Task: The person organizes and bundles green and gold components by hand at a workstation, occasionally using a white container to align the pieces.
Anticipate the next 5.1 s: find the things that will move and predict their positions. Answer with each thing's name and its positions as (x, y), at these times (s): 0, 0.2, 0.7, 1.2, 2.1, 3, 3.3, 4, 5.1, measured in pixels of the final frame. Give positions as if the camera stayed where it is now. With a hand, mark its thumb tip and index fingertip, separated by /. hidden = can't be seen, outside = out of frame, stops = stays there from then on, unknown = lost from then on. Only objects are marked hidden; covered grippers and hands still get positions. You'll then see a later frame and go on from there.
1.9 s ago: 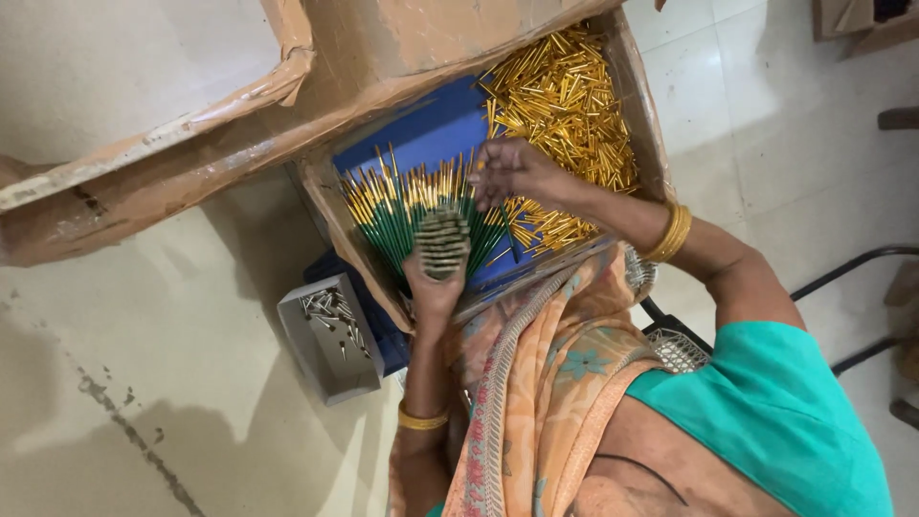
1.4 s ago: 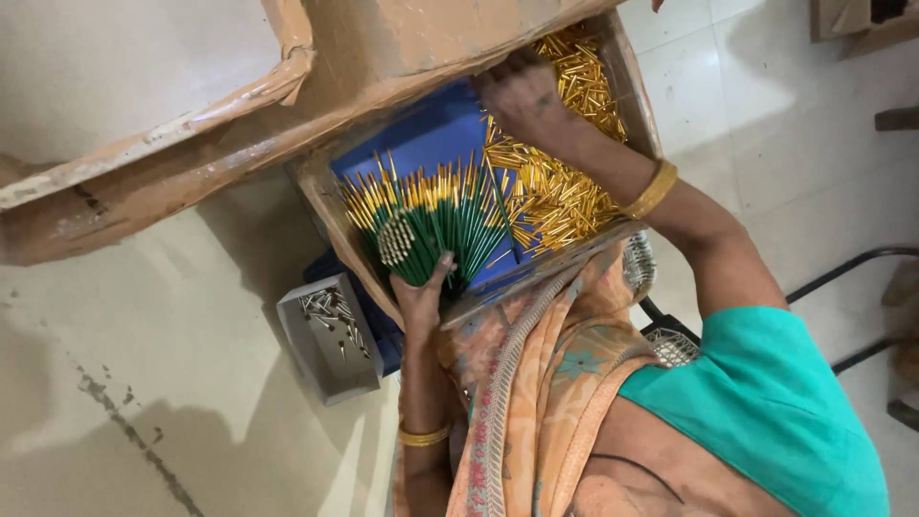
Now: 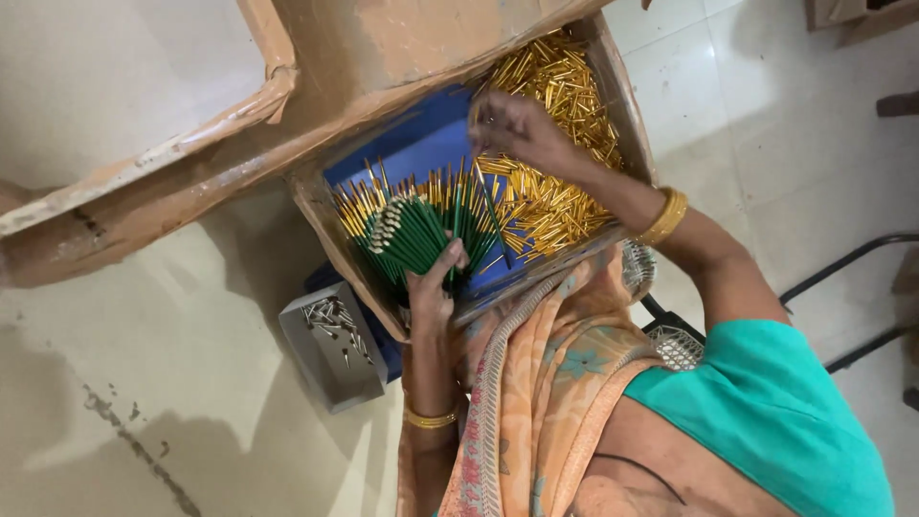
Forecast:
bundle of green brush handles: (412, 237) (415, 234) (452, 249) (399, 241) (408, 242) (425, 232) (423, 231) (415, 263) (411, 244)
left hand: (459, 244)/(448, 235) (462, 242)/(459, 235) (464, 258)/(450, 241) (446, 247)/(432, 234) (456, 247)/(449, 238) (470, 251)/(467, 242) (466, 248)/(465, 240) (453, 265)/(443, 261) (463, 244)/(455, 239)
right hand: (477, 121)/(473, 116) (480, 153)/(476, 156) (480, 168)/(477, 166) (482, 122)/(469, 117) (502, 150)/(490, 141) (489, 181)/(488, 187) (493, 171)/(489, 179) (479, 116)/(468, 109) (471, 177)/(472, 183)

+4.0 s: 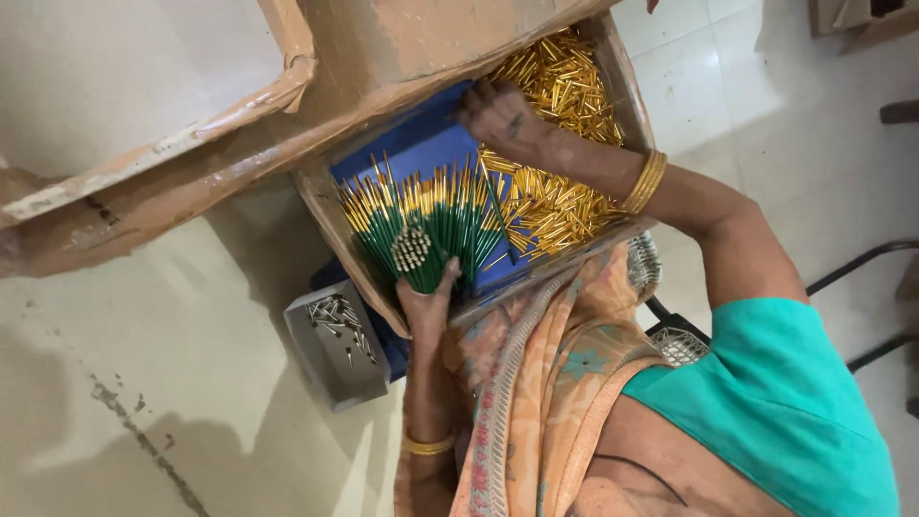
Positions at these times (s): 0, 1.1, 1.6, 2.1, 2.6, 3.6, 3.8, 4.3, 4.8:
bundle of green brush handles: (418, 257) (415, 237) (413, 241) (410, 238) (410, 244) (402, 261) (404, 244) (428, 249) (411, 236)
gold brush ferrule: hidden (483, 163) (476, 166) (472, 165) (460, 163) hidden hidden hidden hidden
left hand: (455, 260)/(446, 256) (467, 238)/(459, 233) (465, 239)/(458, 236) (461, 237)/(459, 236) (456, 239)/(447, 232) (441, 263)/(430, 256) (443, 253)/(429, 240) (460, 262)/(454, 253) (458, 244)/(455, 240)
right hand: (485, 111)/(475, 104) (477, 171)/(478, 177) (474, 176)/(462, 179) (473, 188)/(465, 192) (492, 153)/(502, 171) (467, 117)/(455, 95) (521, 132)/(521, 126) (497, 109)/(487, 98) (488, 152)/(481, 150)

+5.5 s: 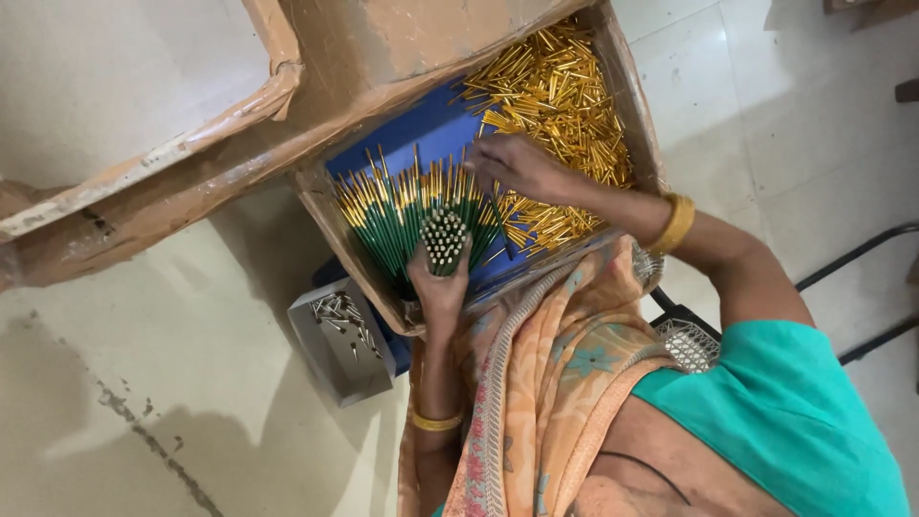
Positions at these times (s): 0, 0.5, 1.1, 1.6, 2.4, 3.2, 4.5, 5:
bundle of green brush handles: (444, 241) (404, 240) (399, 231) (405, 232) (407, 231) (410, 220) (401, 238) (412, 239)
green brush handle: hidden (442, 222) (448, 208) (449, 206) (458, 213) (460, 213) hidden hidden
left hand: (466, 239)/(450, 232) (450, 242)/(438, 233) (446, 235)/(442, 228) (448, 233)/(445, 222) (450, 238)/(451, 229) (457, 229)/(458, 221) (450, 242)/(446, 233) (460, 232)/(451, 226)
right hand: (466, 160)/(468, 159) (479, 97)/(466, 73) (488, 112)/(475, 104) (451, 111)/(448, 98) (463, 145)/(460, 148) (468, 179)/(464, 175) (463, 153)/(461, 156) (462, 190)/(463, 197)

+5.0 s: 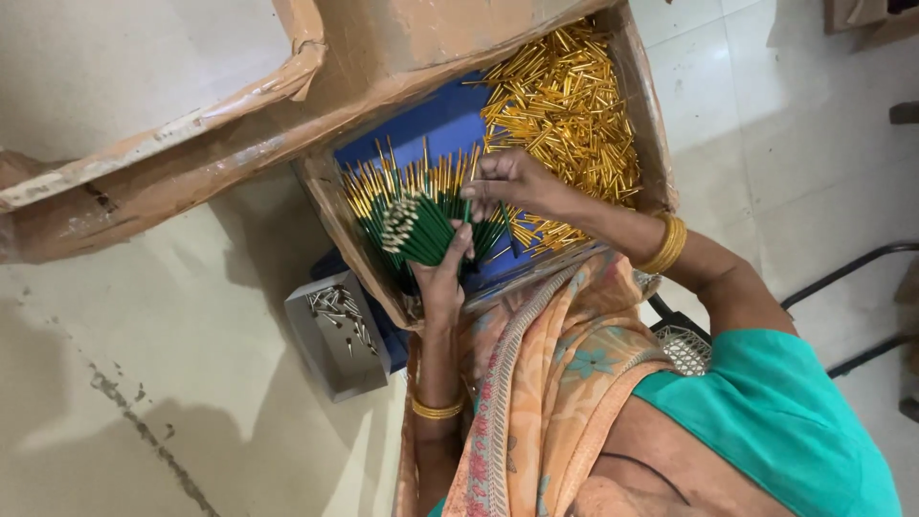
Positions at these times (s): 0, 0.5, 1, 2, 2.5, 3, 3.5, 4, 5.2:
bundle of green brush handles: (418, 233) (429, 241) (404, 231) (429, 229) (412, 245) (399, 234) (408, 235) (410, 233) (396, 248)
gold brush ferrule: hidden hidden hidden (445, 136) (454, 149) (463, 163) (475, 170) (473, 186) hidden
left hand: (466, 228)/(457, 222) (456, 248)/(443, 242) (451, 238)/(444, 228) (468, 227)/(458, 219) (448, 252)/(435, 245) (448, 238)/(444, 226) (460, 240)/(456, 229) (459, 242)/(456, 233) (437, 252)/(432, 247)
right hand: (472, 186)/(472, 194) (471, 119)/(484, 123) (471, 84)/(476, 77) (472, 173)/(470, 181) (438, 154)/(443, 143) (464, 146)/(462, 151) (477, 144)/(475, 152) (476, 165)/(479, 166) (512, 110)/(507, 49)

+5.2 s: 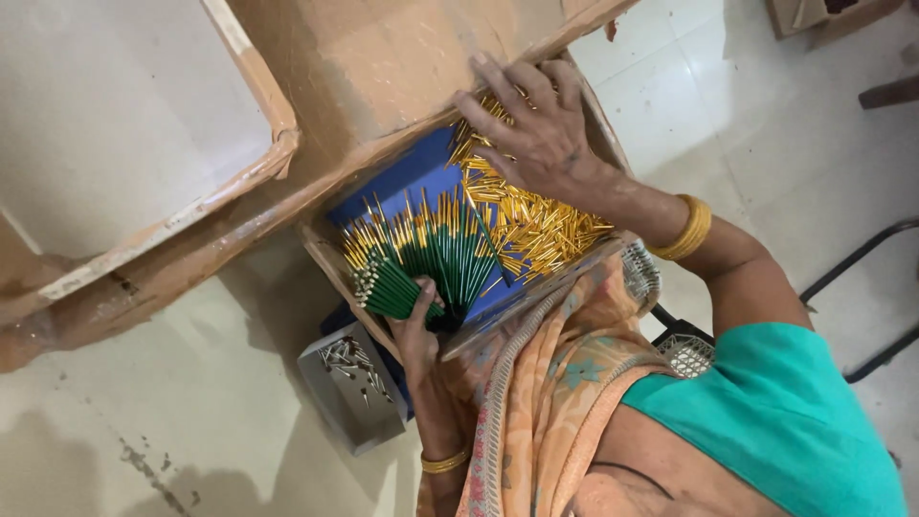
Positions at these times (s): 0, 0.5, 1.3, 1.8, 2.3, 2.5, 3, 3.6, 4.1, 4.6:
bundle of green brush handles: (391, 287) (374, 285) (411, 242) (414, 238) (420, 248) (408, 259) (436, 287) (395, 264) (398, 267) (397, 278)
left hand: (429, 286)/(424, 282) (414, 275)/(407, 272) (445, 223)/(438, 218) (452, 225)/(438, 213) (459, 257)/(451, 233) (455, 242)/(442, 234) (468, 262)/(458, 257) (439, 270)/(428, 259) (442, 271)/(432, 263) (447, 282)/(443, 270)
right hand: (476, 148)/(456, 99) (488, 159)/(470, 133) (471, 269)/(441, 195) (472, 265)/(441, 230) (470, 297)/(464, 301) (458, 223)/(429, 241) (438, 229)/(412, 255) (481, 131)/(454, 124) (474, 171)/(470, 174) (472, 180)/(468, 186)

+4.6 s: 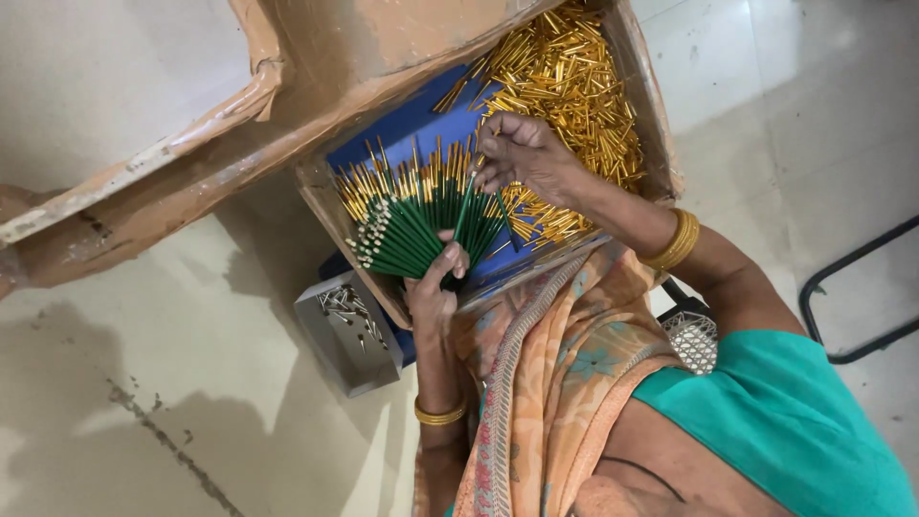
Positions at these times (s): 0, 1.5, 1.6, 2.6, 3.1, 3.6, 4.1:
bundle of green brush handles: (401, 240) (404, 221) (405, 219) (398, 224) (412, 234) (397, 227) (433, 240)
left hand: (453, 249)/(450, 235) (455, 231)/(452, 222) (457, 230)/(453, 221) (449, 232)/(447, 222) (449, 243)/(443, 238) (443, 230)/(446, 223) (453, 240)/(441, 230)
right hand: (489, 141)/(485, 148) (470, 145)/(470, 149) (468, 150)/(469, 154) (463, 143)/(464, 151) (452, 116)/(458, 111) (464, 129)/(460, 132) (477, 142)/(471, 148)

